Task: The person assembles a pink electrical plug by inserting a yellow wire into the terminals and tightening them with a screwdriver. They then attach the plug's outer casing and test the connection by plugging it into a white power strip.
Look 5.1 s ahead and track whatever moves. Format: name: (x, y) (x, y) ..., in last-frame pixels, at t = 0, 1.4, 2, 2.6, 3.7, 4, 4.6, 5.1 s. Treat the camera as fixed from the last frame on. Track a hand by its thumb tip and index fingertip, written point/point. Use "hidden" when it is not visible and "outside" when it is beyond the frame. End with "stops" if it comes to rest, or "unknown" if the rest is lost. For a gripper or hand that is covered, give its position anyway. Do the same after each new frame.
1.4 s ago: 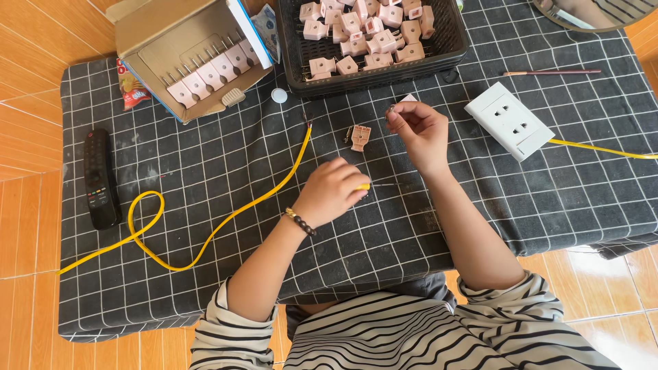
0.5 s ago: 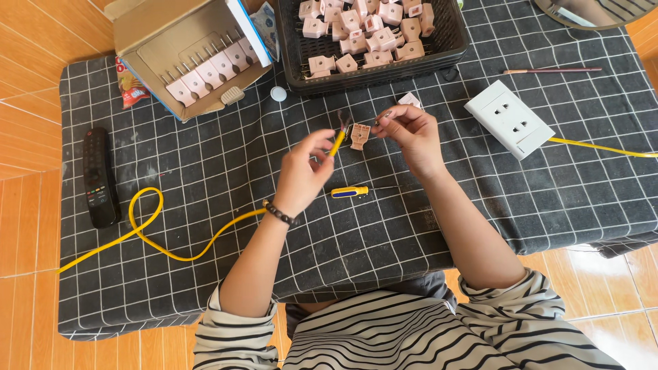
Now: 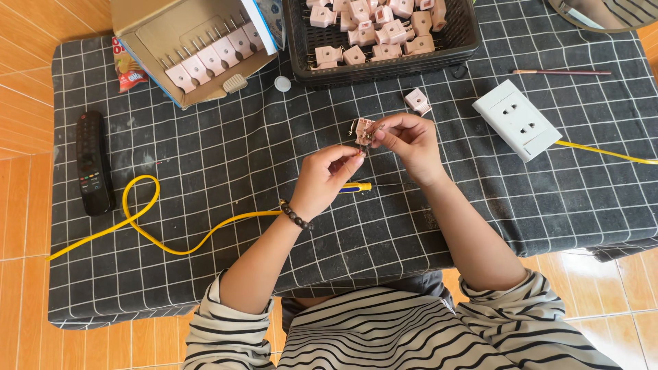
yellow-handled screwdriver: (364, 187) (364, 187) (364, 187) (330, 134) (315, 138) stops
metal plug pin: (370, 136) (369, 137) (374, 124) (383, 120) (378, 127) stops
left hand: (362, 158)/(364, 156) (354, 154)/(356, 153) (353, 201)/(354, 180) (321, 147)/(327, 123) (306, 133)/(306, 133) stops
right hand: (375, 132)/(377, 130) (373, 132)/(369, 133) (382, 118)/(379, 118) (389, 113)/(384, 115) (382, 122)/(381, 121) stops

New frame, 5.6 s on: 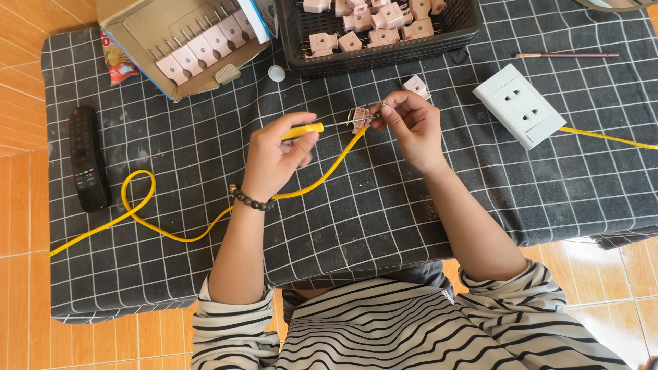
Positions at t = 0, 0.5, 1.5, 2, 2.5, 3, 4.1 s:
yellow-handled screwdriver: (315, 127) (316, 129) (321, 131) (324, 147) (330, 163) (334, 167) (338, 170)
metal plug pin: (379, 113) (377, 113) (374, 112) (379, 109) (372, 94) (379, 100) (384, 105)
left hand: (314, 137)/(315, 121) (311, 128)/(317, 119) (318, 138)/(336, 134) (340, 153)/(338, 136) (338, 157)/(334, 150) (342, 162)/(339, 152) (345, 164)/(343, 155)
right hand: (383, 107)/(381, 106) (380, 109)/(378, 108) (377, 105)/(376, 105) (383, 99)/(381, 99) (355, 119)/(352, 109) (341, 132)/(344, 104) (351, 130)/(360, 109)

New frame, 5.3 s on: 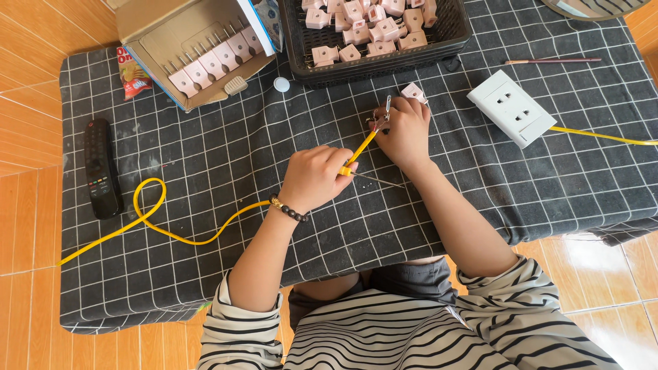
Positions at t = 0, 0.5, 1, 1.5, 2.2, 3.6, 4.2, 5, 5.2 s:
yellow-handled screwdriver: (345, 172) (347, 173) (348, 171) (352, 180) (327, 139) (337, 132) (339, 138) stops
metal plug pin: (388, 108) (388, 108) (384, 105) (387, 130) (376, 137) stops
metal plug pin: hidden hidden (401, 89) (415, 82) (401, 88) (380, 108) stops
left hand: (351, 166)/(350, 158) (353, 167)/(351, 158) (351, 165)/(349, 157) (350, 182)/(350, 174) (330, 142)/(326, 125) (323, 135)/(327, 120) (317, 128)/(321, 132) (320, 131)/(323, 131) (323, 133)/(325, 126)
right hand: (372, 125)/(379, 116) (369, 122)/(371, 117) (399, 90)/(400, 86) (410, 81)/(416, 74) (409, 83)/(404, 73) (380, 109)/(376, 106) stops

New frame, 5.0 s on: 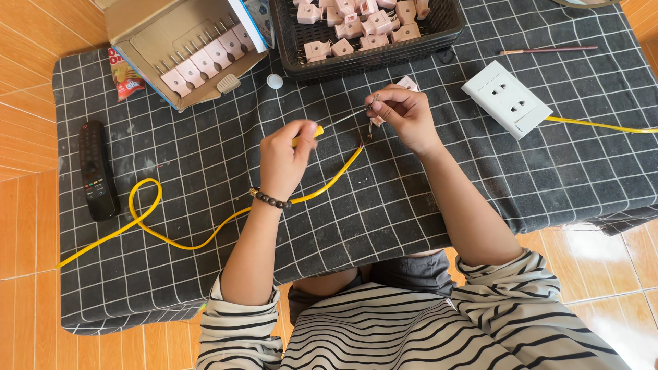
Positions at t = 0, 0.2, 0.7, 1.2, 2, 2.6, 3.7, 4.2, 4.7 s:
yellow-handled screwdriver: (317, 131) (316, 128) (301, 131) (301, 140) stops
metal plug pin: (370, 131) (370, 131) (370, 131) (370, 131) (358, 114) (358, 116) (358, 127) (361, 129) (362, 134)
metal plug pin: (373, 101) (373, 101) (378, 92) (381, 91) (382, 90) (375, 105) (373, 127) (375, 133) (381, 138)
left hand: (312, 126)/(316, 127) (315, 129)/(317, 122) (307, 131)/(302, 123) (332, 147)/(331, 136) (342, 152)/(345, 131) (345, 152)/(352, 130) (345, 152)/(359, 135) (348, 156)/(362, 140) (349, 163)/(366, 147)
right hand: (371, 101)/(367, 100) (370, 102)/(366, 101) (375, 93)/(369, 89) (376, 91)/(373, 86) (378, 87)/(375, 81) (377, 100)/(368, 100) (366, 115)/(359, 110) (364, 119)/(357, 115) (362, 123)/(355, 120)

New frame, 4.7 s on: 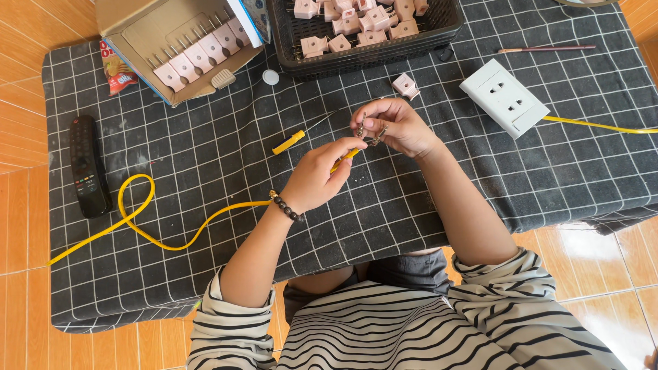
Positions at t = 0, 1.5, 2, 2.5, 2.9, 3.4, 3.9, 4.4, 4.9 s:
yellow-handled screwdriver: (298, 137) (310, 123) (312, 129) stops
metal plug pin: (360, 132) (370, 103) (368, 106) (368, 106) (363, 111) (365, 110) (363, 111) stops
metal plug pin: (378, 136) (380, 99) (378, 102) (375, 104) (372, 105) (372, 104) (371, 105) (369, 107) (367, 108)
left hand: (346, 160)/(363, 144) (311, 128)/(307, 117) (308, 126)/(311, 129) (314, 132)/(310, 121) (313, 130)/(305, 124) (311, 129)/(305, 127) (304, 126)/(301, 131) (304, 126)/(302, 131) (306, 128)/(306, 125)
right hand: (359, 120)/(353, 117) (375, 91)/(371, 86) (372, 96)/(368, 91) (369, 97)/(367, 93) (364, 101)/(362, 98) (366, 100)/(364, 95) (364, 102)/(363, 99) stops

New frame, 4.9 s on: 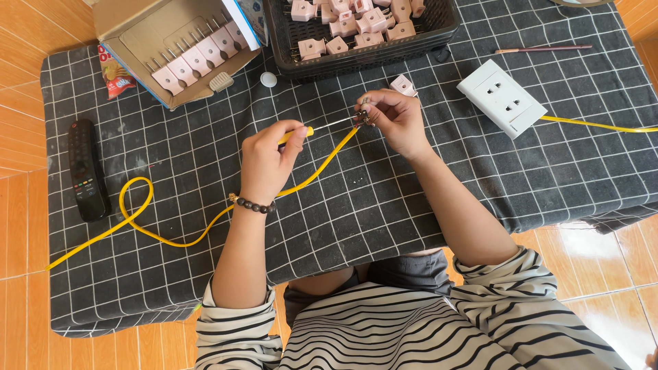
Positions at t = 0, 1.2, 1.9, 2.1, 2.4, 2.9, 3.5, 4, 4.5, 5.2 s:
yellow-handled screwdriver: (307, 132) (310, 130) (316, 133) (316, 131) (283, 127) (289, 140) stops
metal plug pin: (358, 116) (363, 111) (365, 111) (364, 111) (362, 109) (364, 106) (363, 104) (357, 100) (349, 89) (352, 92)
metal plug pin: (364, 110) (369, 107) (370, 106) (369, 106) (368, 104) (371, 101) (370, 96) (364, 99) (358, 87) (360, 90)
pink plug casing half with hollow interior: (369, 120) (369, 120) (369, 120) (369, 120) (369, 120) (369, 120) (369, 120) (369, 120) (378, 111) (377, 113)
left hand: (303, 130)/(303, 128) (309, 132)/(312, 119) (313, 135)/(324, 125) (311, 134)/(322, 122) (286, 130)/(282, 115) (337, 148)/(334, 142) (335, 151)/(335, 139) (334, 150)/(333, 138) (332, 148)/(330, 135) (333, 148)/(333, 141)
right hand: (359, 106)/(357, 102) (362, 103)/(359, 100) (367, 101)/(363, 98) (364, 100)/(361, 97) (364, 96)/(361, 91) (367, 93)/(362, 89) (362, 99)/(363, 83) (366, 89)/(364, 79) (373, 114)/(386, 92) (393, 80)/(400, 60)

